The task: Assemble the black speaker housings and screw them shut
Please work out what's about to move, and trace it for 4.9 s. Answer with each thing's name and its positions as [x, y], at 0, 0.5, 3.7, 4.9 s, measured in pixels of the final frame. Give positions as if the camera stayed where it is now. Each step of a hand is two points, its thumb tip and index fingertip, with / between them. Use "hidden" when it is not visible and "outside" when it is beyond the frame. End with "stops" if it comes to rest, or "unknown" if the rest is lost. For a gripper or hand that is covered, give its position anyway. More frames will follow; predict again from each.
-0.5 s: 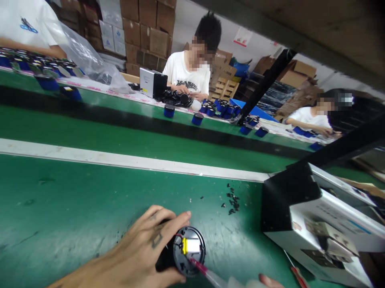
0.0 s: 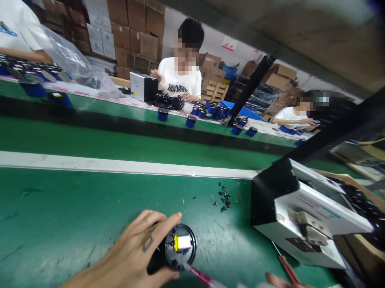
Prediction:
round black speaker housing: [179, 247] [178, 245] [178, 245] [186, 240]
left hand: [164, 259]/[180, 217] [151, 246]/[167, 211] [142, 223]/[150, 222] [146, 224]/[153, 223]

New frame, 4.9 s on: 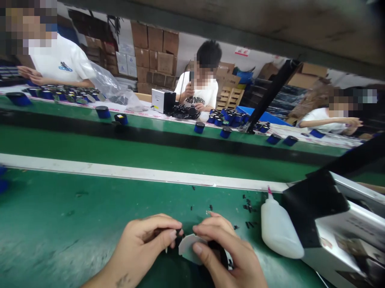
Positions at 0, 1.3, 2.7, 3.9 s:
round black speaker housing: [215, 254] [216, 267] [208, 273] [203, 265]
round grey plate: [191, 248] [192, 261] [222, 264] [219, 270]
left hand: [177, 232]/[183, 232] [184, 242]/[179, 260] [208, 255]/[204, 230] [198, 277]/[205, 282]
right hand: [199, 242]/[193, 233] [196, 250]/[185, 256] [220, 273]/[214, 248] [221, 287]/[211, 261]

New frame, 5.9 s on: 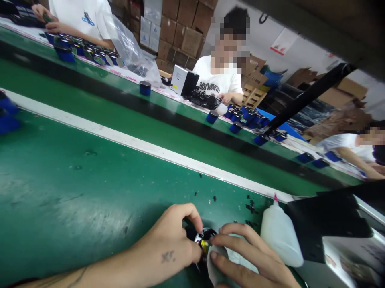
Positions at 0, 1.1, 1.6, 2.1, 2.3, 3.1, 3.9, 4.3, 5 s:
round grey plate: [218, 264] [211, 254] [211, 252] [213, 255] [216, 258] [216, 258] [211, 252] [212, 251] [210, 248]
left hand: [196, 254]/[200, 232] [196, 261]/[198, 224] [203, 248]/[199, 225] [205, 252]/[197, 223] [201, 253]/[200, 225] [203, 240]/[200, 222] [195, 251]/[201, 224] [195, 255]/[205, 227] [209, 258]/[214, 236]
right hand: [220, 281]/[212, 257] [211, 275]/[205, 250] [211, 272]/[203, 251] [219, 273]/[214, 273] [221, 279]/[214, 272] [216, 278]/[203, 262] [209, 270]/[203, 256] [212, 273]/[203, 261] [208, 262]/[201, 265]

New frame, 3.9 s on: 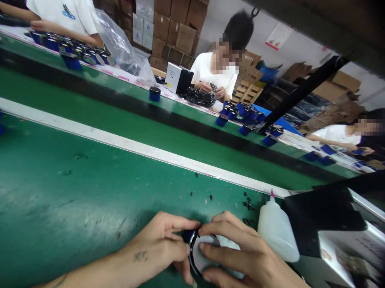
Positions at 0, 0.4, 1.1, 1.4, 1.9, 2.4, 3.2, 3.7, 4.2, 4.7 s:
left hand: [190, 254]/[196, 225] [190, 257]/[201, 227] [204, 260]/[209, 237] [215, 258]/[216, 237] [208, 252]/[191, 223] [208, 249]/[194, 226] [212, 247]/[195, 226] [206, 248]/[195, 225] [216, 238]/[202, 225] [219, 235]/[203, 226]
right hand: [204, 273]/[197, 259] [206, 276]/[197, 264] [202, 265]/[196, 267] [201, 268]/[196, 267] [211, 273]/[202, 239] [217, 260]/[212, 230] [213, 243]/[205, 229] [214, 246]/[207, 229] [215, 245]/[207, 229] [218, 243]/[209, 226]

